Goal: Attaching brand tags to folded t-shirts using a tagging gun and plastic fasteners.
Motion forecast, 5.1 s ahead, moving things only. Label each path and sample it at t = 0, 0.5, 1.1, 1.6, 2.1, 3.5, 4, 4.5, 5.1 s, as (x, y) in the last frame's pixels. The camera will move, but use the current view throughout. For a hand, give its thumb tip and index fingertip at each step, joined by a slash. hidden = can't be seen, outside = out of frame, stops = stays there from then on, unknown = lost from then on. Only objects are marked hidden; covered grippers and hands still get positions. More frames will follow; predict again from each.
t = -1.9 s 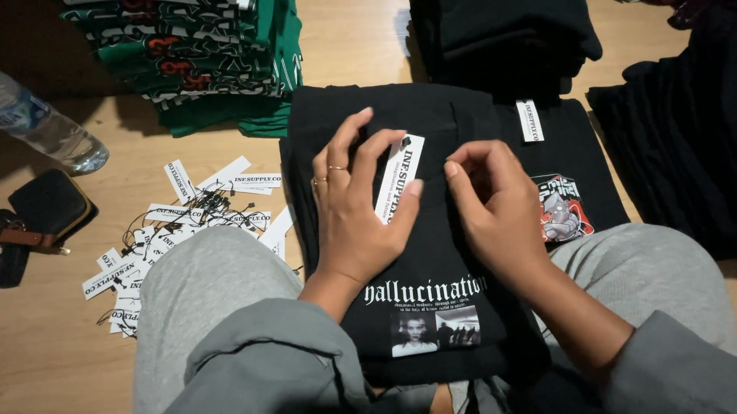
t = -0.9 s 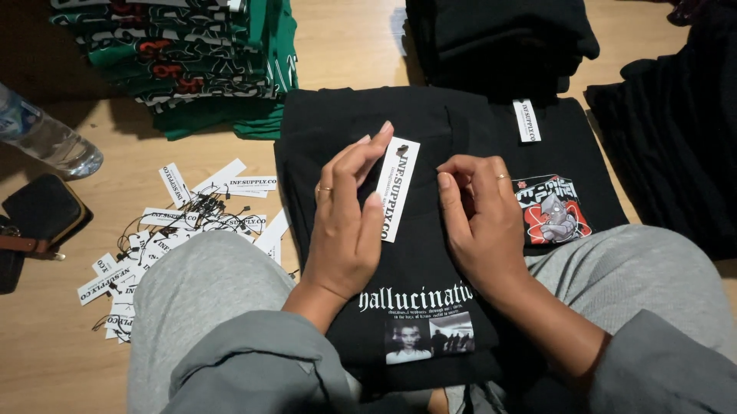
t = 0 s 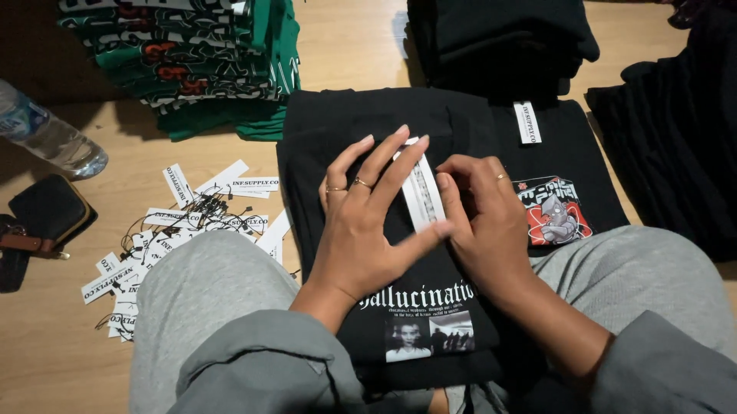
white INF.SUPPLY.CO brand tag: (423, 190) (408, 169) (402, 172) stops
left hand: (450, 230)/(426, 147) (430, 207)/(411, 146) (417, 206)/(407, 147) (417, 206)/(407, 147) stops
right hand: (444, 182)/(443, 172) (443, 198)/(433, 179) (398, 206)/(422, 181) (401, 212)/(425, 210) (429, 179)/(438, 169) (455, 199)/(451, 196) (436, 182)/(455, 169) (470, 193)/(463, 200) (446, 192)/(459, 189)

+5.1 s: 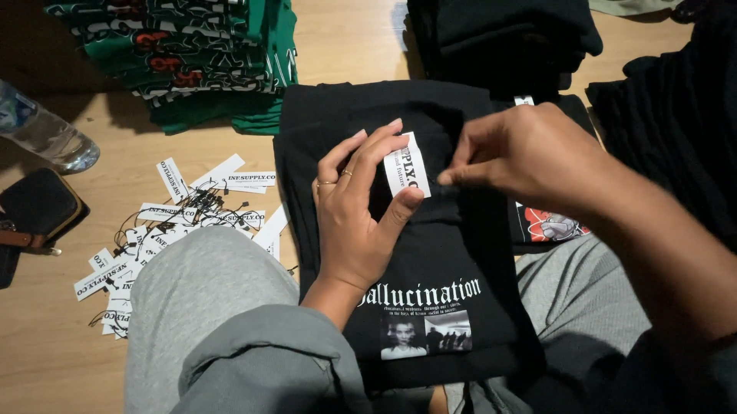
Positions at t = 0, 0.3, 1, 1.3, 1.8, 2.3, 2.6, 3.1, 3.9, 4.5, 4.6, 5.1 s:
white INF.SUPPLY.CO brand tag: (408, 166) (408, 165) (407, 167) (406, 166) (405, 165) (407, 165) (408, 164) (409, 165) (410, 173) (417, 181) stops
left hand: (428, 197)/(408, 142) (429, 193)/(410, 140) (429, 196)/(408, 143) (426, 195)/(408, 143) (425, 193)/(406, 140) (427, 194)/(409, 139) (427, 194)/(409, 139) (426, 197)/(411, 140) (427, 219)/(411, 143) (420, 187)/(411, 142) (419, 187)/(410, 142) (413, 186)/(409, 142)
right hand: (452, 185)/(465, 183) (447, 167)/(478, 178) (452, 179)/(452, 176) (451, 186)/(464, 190) (429, 199)/(460, 190) (431, 201)/(441, 184) (424, 199)/(447, 200) (420, 206)/(437, 204) (418, 213)/(421, 195) (423, 213)/(421, 194) (426, 209)/(424, 193) (427, 208)/(429, 198)

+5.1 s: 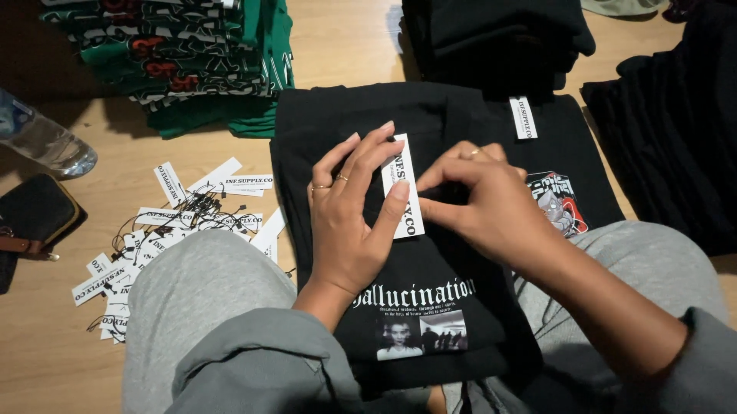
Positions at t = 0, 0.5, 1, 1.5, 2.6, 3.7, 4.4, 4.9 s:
left hand: (405, 190)/(401, 146) (404, 190)/(400, 140) (403, 189)/(391, 130) (392, 147)/(395, 104) (409, 164)/(385, 113) (425, 180)/(387, 108) (432, 212)/(405, 132) (429, 225)/(404, 133)
right hand: (420, 211)/(423, 200) (435, 189)/(458, 167) (422, 172)/(450, 174) (417, 140)/(414, 107) (433, 167)/(403, 130) (430, 144)/(404, 124) (435, 151)/(411, 123) (428, 167)/(412, 124)

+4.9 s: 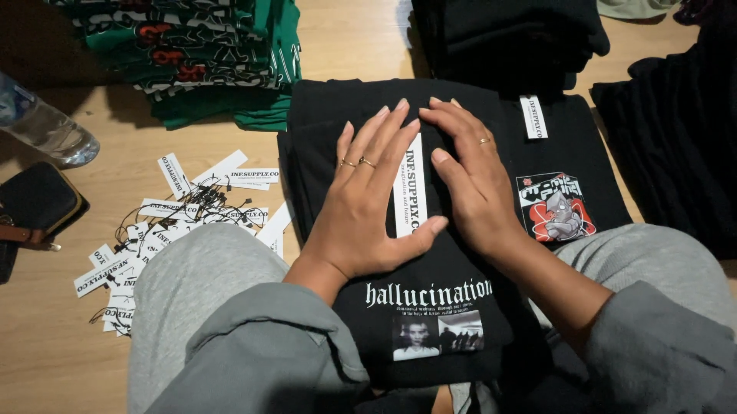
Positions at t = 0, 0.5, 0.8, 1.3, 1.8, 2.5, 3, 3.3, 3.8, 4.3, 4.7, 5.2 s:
left hand: (439, 220)/(417, 126) (435, 215)/(416, 122) (459, 246)/(419, 123) (444, 207)/(416, 123) (455, 227)/(421, 124) (428, 210)/(420, 126) (429, 212)/(420, 127) (428, 217)/(420, 124) (410, 178)/(415, 119) (407, 180)/(413, 122) (400, 181)/(407, 121) (411, 186)/(406, 123)
right hand: (440, 161)/(424, 116) (439, 164)/(424, 116) (437, 163)/(422, 115) (419, 184)/(422, 114) (425, 182)/(424, 117) (426, 165)/(426, 117) (419, 166)/(426, 119) (424, 183)/(428, 117) (428, 191)/(426, 171) (429, 198)/(427, 189) (424, 206)/(415, 196) (435, 206)/(459, 181)

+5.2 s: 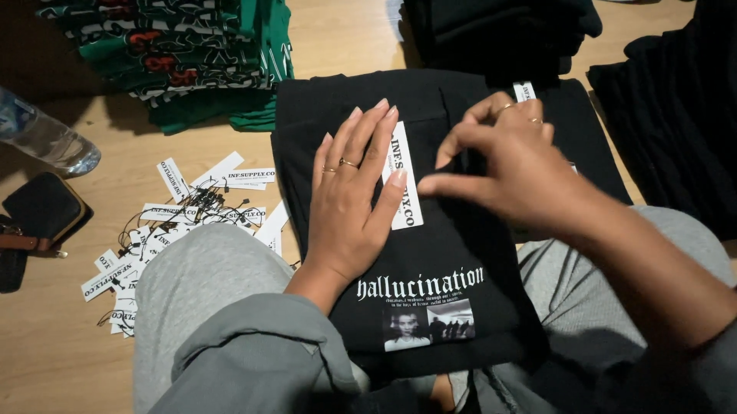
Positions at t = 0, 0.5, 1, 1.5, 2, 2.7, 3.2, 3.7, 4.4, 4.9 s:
left hand: (401, 177)/(394, 114) (396, 145)/(391, 95) (385, 106)/(378, 108) (367, 102)/(366, 114) (378, 111)/(366, 111) (364, 109)/(361, 109) (362, 110)/(359, 109) (357, 105)/(353, 113) (453, 224)/(402, 119) (434, 220)/(407, 123)
right hand: (427, 197)/(450, 171) (451, 91)/(433, 87) (413, 97)/(420, 104) (413, 88)/(407, 107) (403, 99)/(401, 110) (406, 102)/(406, 113) (413, 88)/(412, 123) (404, 101)/(408, 116) (437, 170)/(411, 131) (445, 170)/(417, 129)

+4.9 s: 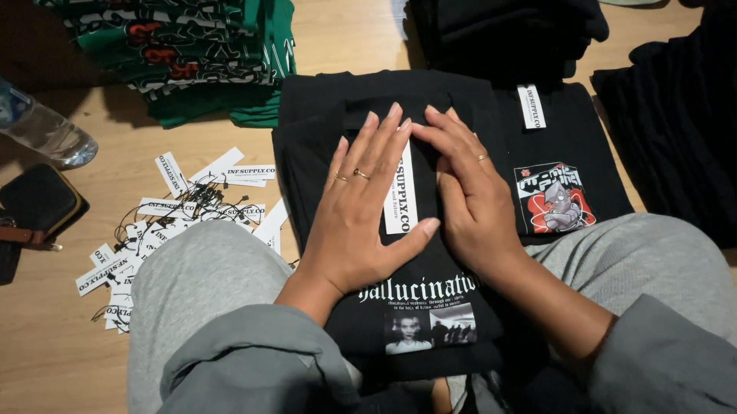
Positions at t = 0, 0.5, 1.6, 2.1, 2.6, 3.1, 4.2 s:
white INF.SUPPLY.CO brand tag: (401, 185) (395, 175) (397, 179) (397, 179) (397, 179) (397, 179) (390, 174)
left hand: (433, 224)/(407, 126) (398, 208)/(407, 125) (383, 173)/(322, 106) (354, 172)/(313, 124) (339, 190)/(308, 136) (451, 227)/(397, 134) (412, 213)/(384, 137)
right hand: (444, 174)/(417, 132) (440, 181)/(417, 165) (445, 167)/(453, 111) (455, 154)/(469, 101) (491, 190)/(486, 140) (436, 211)/(458, 140) (447, 220)/(404, 157)

